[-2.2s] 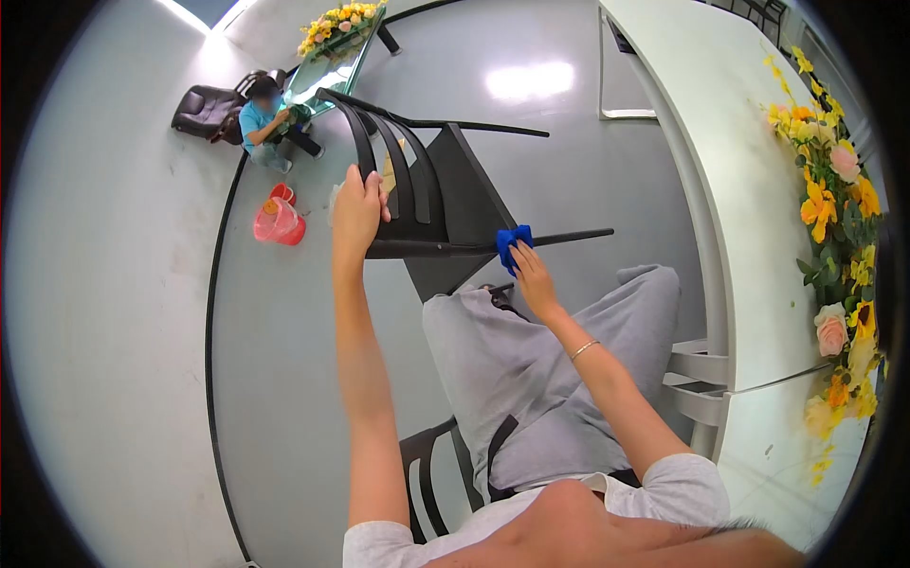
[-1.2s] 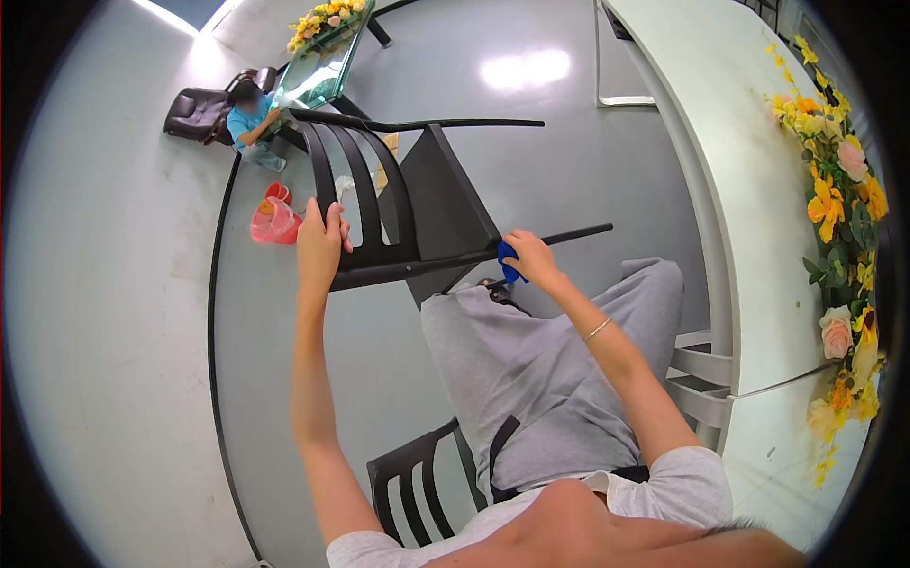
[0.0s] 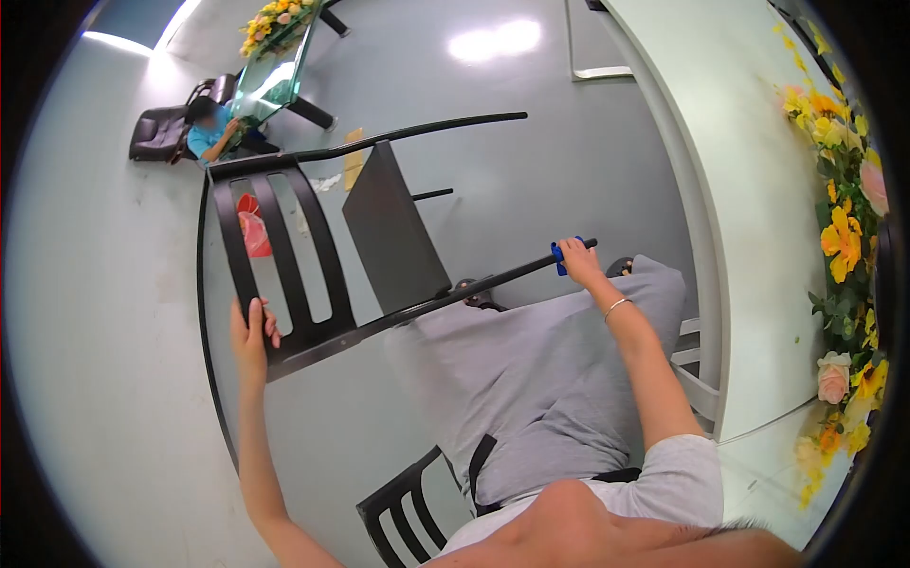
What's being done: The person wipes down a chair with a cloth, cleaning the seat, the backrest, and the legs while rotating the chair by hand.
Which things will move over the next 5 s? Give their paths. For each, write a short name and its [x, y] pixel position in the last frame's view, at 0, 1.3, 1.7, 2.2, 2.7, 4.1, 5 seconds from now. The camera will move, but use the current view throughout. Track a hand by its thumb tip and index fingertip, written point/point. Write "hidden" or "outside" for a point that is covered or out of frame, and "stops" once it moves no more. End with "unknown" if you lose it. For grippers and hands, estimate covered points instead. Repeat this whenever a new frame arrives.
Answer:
black slat-back chair: [363, 244] [340, 266] [335, 278] [332, 274] [341, 259] [361, 266] [338, 292]
blue cleaning cloth: [560, 257] [457, 302] [461, 305] [502, 296] [541, 287] [475, 305] [543, 299]
left hand: [254, 298]/[264, 301] [255, 282]/[261, 281] [256, 292]/[263, 291] [248, 303]/[258, 301] [246, 303]/[256, 303] [271, 276]/[280, 277] [262, 331]/[273, 325]
right hand: [563, 266]/[560, 247] [453, 308]/[457, 287] [459, 308]/[462, 283] [503, 302]/[502, 282] [542, 294]/[543, 275] [472, 305]/[477, 283] [545, 304]/[542, 286]

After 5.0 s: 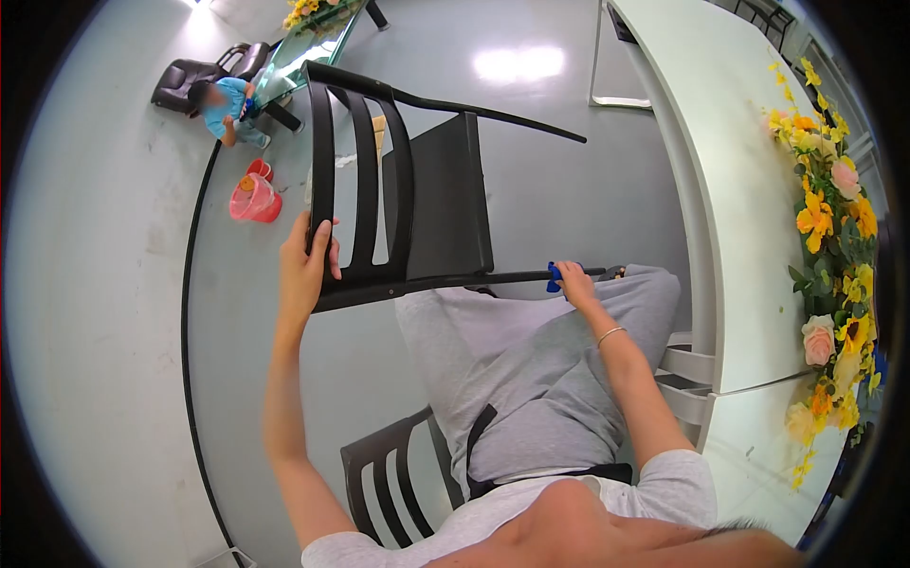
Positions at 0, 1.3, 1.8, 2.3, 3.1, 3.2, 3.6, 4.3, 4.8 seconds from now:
black slat-back chair: [412, 199] [412, 217] [421, 220] [462, 216] [425, 215] [423, 211] [423, 204] [424, 211] [429, 194]
blue cleaning cloth: [555, 278] [511, 273] [523, 281] [561, 271] [522, 153] [522, 155] [541, 162] [592, 175] [572, 162]
left hand: [326, 221]/[333, 222] [341, 222]/[334, 225] [346, 234]/[352, 205] [376, 232]/[384, 203] [342, 295]/[350, 263] [340, 297]/[348, 264] [332, 310]/[340, 282] [320, 327]/[327, 327] [325, 301]/[334, 305]
right hand: [555, 283]/[555, 266] [512, 283]/[511, 261] [526, 290]/[526, 269] [560, 268]/[564, 249] [514, 138]/[505, 123] [514, 143]/[507, 129] [533, 154]/[533, 140] [589, 169]/[587, 156] [576, 159]/[572, 150]

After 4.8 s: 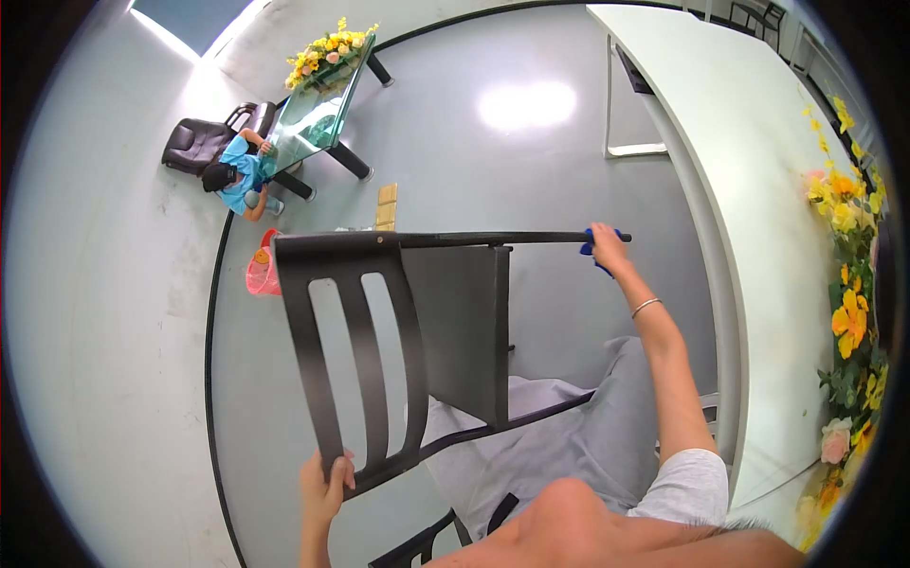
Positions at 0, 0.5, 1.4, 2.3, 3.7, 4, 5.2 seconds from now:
black slat-back chair: [434, 335] [436, 365] [421, 320] [425, 368] [413, 321] [419, 309] [456, 401]
blue cleaning cloth: [593, 246] [507, 237] [600, 241] [505, 244] [587, 237] [596, 237] [567, 310]
left hand: [337, 457]/[346, 457] [351, 458]/[360, 457] [321, 434]/[331, 437] [334, 447]/[345, 447] [324, 441]/[336, 443] [324, 429]/[336, 433] [398, 435]/[389, 385]
right hand: [596, 243]/[592, 232] [516, 242]/[510, 229] [600, 234]/[599, 223] [509, 247]/[498, 219] [583, 232]/[580, 217] [597, 232]/[594, 220] [562, 295]/[555, 277]

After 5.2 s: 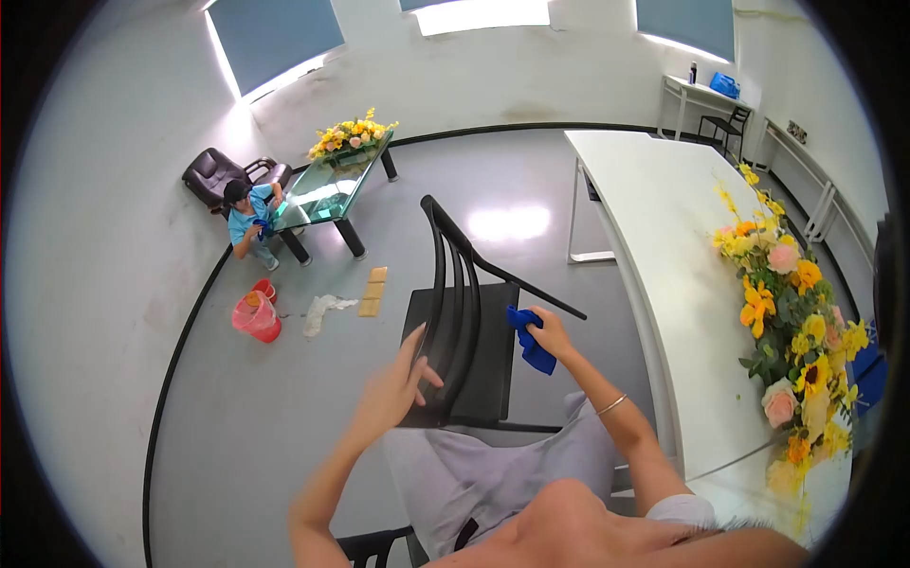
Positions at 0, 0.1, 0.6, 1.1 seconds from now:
black slat-back chair: [466, 338] [470, 338] [457, 345] [436, 335]
blue cleaning cloth: [530, 338] [536, 348] [510, 383] [484, 396]
left hand: [424, 361]/[421, 329] [431, 349]/[430, 318] [415, 319]/[415, 300] [425, 289]/[419, 282]
right hand: [527, 326]/[522, 314] [531, 337]/[523, 326] [503, 373]/[482, 350] [459, 388]/[445, 343]

